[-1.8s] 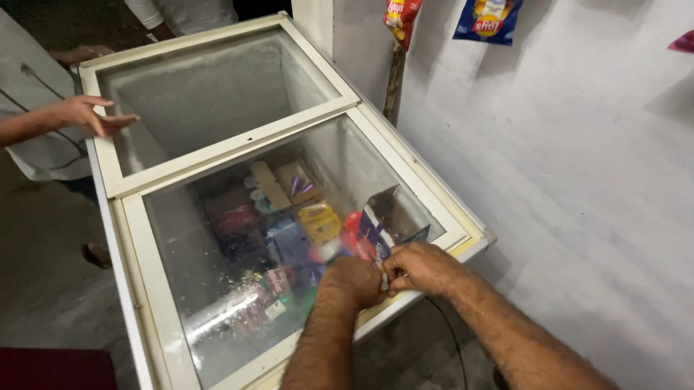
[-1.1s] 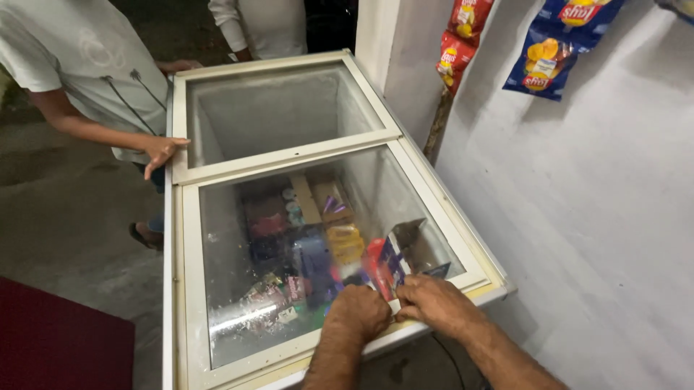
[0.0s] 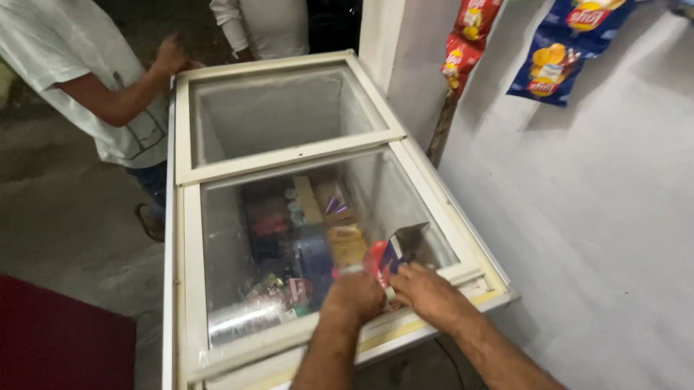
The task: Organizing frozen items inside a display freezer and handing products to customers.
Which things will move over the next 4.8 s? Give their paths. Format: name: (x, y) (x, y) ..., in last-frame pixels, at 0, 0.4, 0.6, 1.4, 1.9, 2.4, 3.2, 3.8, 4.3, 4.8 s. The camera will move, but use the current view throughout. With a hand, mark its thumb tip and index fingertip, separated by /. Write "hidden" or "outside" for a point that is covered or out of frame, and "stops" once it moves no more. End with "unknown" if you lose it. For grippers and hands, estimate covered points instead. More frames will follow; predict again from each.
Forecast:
sliding glass freezer lid with white frame: (317, 251) (314, 239) (312, 236) (313, 216) (306, 188) (301, 179) (291, 151) (290, 144) (286, 144) (292, 143)
dark purple Crispello chocolate carton: (407, 251) (407, 251) (407, 251) (407, 251) (407, 251) (407, 251) (407, 251) (407, 251) (407, 251) (388, 253)
left hand: (371, 304)/(364, 303) (359, 271)/(351, 268) (363, 316)/(351, 278) (366, 285)/(361, 248) (359, 261)/(353, 240) (352, 247)/(344, 230) (340, 215)/(331, 202) (337, 204)/(327, 191) (337, 206)/(325, 198) (335, 204)/(327, 198)
right hand: (394, 302)/(393, 285) (373, 310)/(373, 272) (381, 311)/(377, 270) (376, 284)/(383, 266) (372, 257)/(382, 249) (365, 246)/(379, 237) (350, 213)/(363, 204) (349, 203)/(361, 195) (359, 213)/(360, 187) (388, 243)/(381, 231)

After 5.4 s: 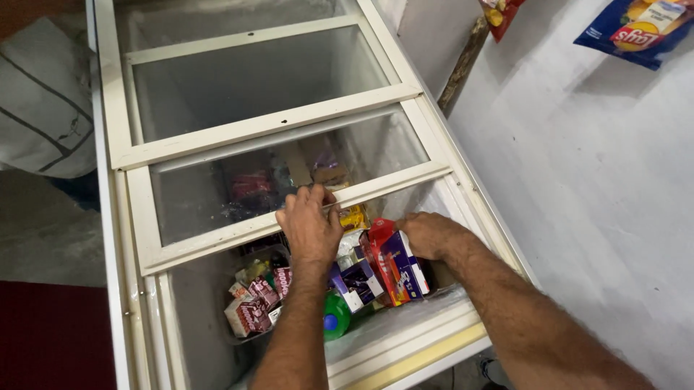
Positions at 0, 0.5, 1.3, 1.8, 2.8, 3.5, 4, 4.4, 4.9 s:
dark purple Crispello chocolate carton: (410, 263) (407, 277) (370, 272) (345, 258) (299, 247) (311, 248) stops
red KitKat box: (383, 260) (383, 260) (383, 260) (383, 260) (383, 260) (386, 254) (393, 252) stops
left hand: (338, 208)/(330, 201) (370, 256)/(363, 241) (350, 264)/(348, 239) (326, 259)/(321, 240) (299, 274)/(303, 255) (348, 240)/(350, 230) (373, 233)/(372, 222) (382, 242)/(358, 219) (386, 236)/(352, 223)
right hand: (402, 248)/(396, 229) (394, 239)/(398, 239) (354, 215)/(368, 219) (349, 232)/(366, 218) (327, 269)/(321, 253) (382, 240)/(380, 226) (393, 250)/(396, 224) (388, 251)/(402, 214) (391, 257)/(389, 234)

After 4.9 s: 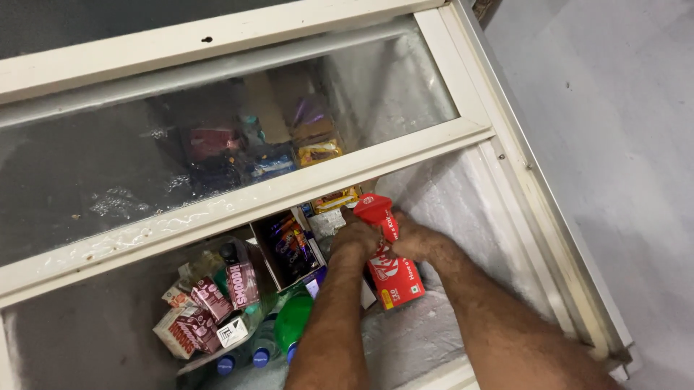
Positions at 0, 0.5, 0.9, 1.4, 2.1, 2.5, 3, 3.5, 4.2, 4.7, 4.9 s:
dark purple Crispello chocolate carton: (288, 247) (288, 247) (288, 247) (288, 247) (288, 247) (288, 247) (288, 247) (262, 249) (278, 260) stops
red KitKat box: (388, 255) (390, 232) (364, 221) (308, 241) (243, 288) (173, 332) (155, 348) (175, 333) stops
left hand: (381, 228)/(336, 208) (371, 193)/(351, 201) (346, 185)/(334, 187) (292, 215)/(259, 220) (244, 227)/(212, 249) (195, 264)/(180, 269) (219, 259)/(179, 247) (282, 264)/(279, 246) (373, 237)/(371, 226) (366, 272)/(355, 262) (372, 299)/(359, 275)
right hand: (387, 255)/(385, 223) (381, 212)/(385, 205) (368, 186)/(373, 171) (313, 201)/(322, 175) (272, 246)/(270, 264) (235, 288)/(250, 270) (290, 257)/(293, 246) (313, 260)/(315, 247) (378, 260)/(385, 254) (379, 285)/(369, 256) (381, 281)/(366, 253)

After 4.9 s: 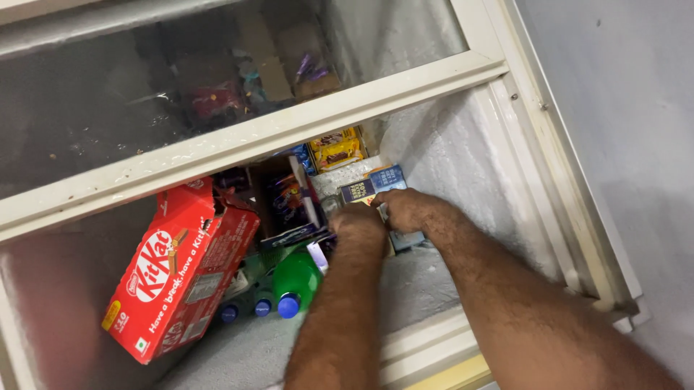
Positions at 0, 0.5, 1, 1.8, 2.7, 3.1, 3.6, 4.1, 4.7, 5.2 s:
yellow Dinshaw's American Nuts ice cream box: (369, 211) (369, 211) (376, 196) (375, 184) (375, 173) (384, 172) (410, 211) (409, 273) hidden outside
left hand: (377, 245)/(366, 223) (367, 228)/(360, 218) (361, 190)/(353, 180) (365, 192)/(355, 170) (363, 212)/(355, 179) (380, 210)/(364, 179) (389, 211)/(368, 181) (354, 221)/(354, 196) (283, 190)/(324, 172) (142, 1)/(114, 35)
right hand: (387, 229)/(373, 203) (385, 229)/(373, 199) (377, 191)/(363, 181) (358, 180)/(358, 172) (393, 215)/(375, 171) (394, 202)/(376, 167) (375, 204)/(369, 171) (366, 199)/(373, 183) (348, 171)/(334, 148) (246, 107)/outside

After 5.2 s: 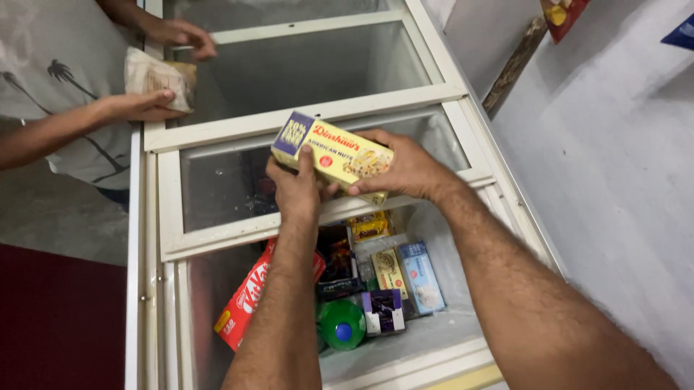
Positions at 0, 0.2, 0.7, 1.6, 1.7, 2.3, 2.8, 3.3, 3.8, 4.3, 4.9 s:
yellow Dinshaw's American Nuts ice cream box: (334, 155) (333, 146) (325, 133) (319, 123) (319, 121) (327, 114) (330, 117) (333, 122) (332, 121) (338, 119) (340, 112)
left hand: (305, 147)/(275, 156) (307, 145)/(273, 148) (305, 139)/(269, 135) (284, 111)/(252, 117) (287, 112)/(261, 119) (302, 116)/(274, 120) (320, 125)/(277, 119) (309, 128)/(283, 135) (302, 127)/(284, 136) (322, 122)/(286, 135) (325, 111)/(286, 127)
right hand: (352, 197)/(354, 141) (348, 194)/(356, 130) (335, 178)/(362, 105) (343, 163)/(354, 113) (332, 147)/(369, 89) (367, 102)/(377, 94) (369, 106)/(378, 97) (373, 112)/(379, 103) (373, 111)/(380, 100) (347, 124)/(380, 98) (345, 120)/(380, 90)

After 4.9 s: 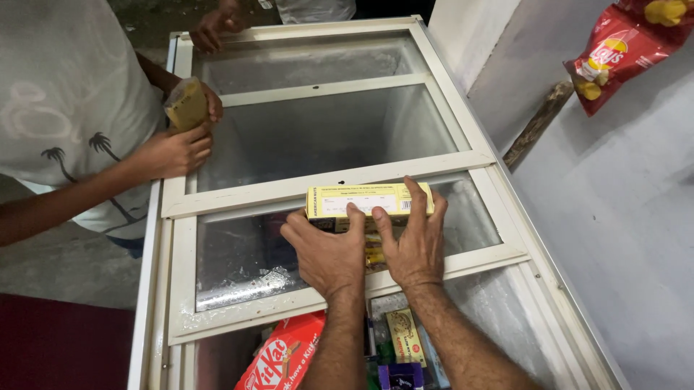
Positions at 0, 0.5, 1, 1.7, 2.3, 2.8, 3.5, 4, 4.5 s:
left hand: (354, 204)/(311, 217) (322, 205)/(317, 219) (363, 205)/(311, 213) (350, 206)/(315, 218) (329, 206)/(319, 220) (355, 202)/(312, 214) (330, 217)/(310, 219) (352, 204)/(308, 210) (332, 193)/(311, 216)
right hand: (374, 212)/(411, 180) (378, 205)/(412, 173) (370, 212)/(417, 171) (375, 228)/(434, 175) (373, 229)/(433, 176) (373, 229)/(438, 176) (386, 224)/(435, 197) (380, 226)/(435, 191) (376, 228)/(436, 190)

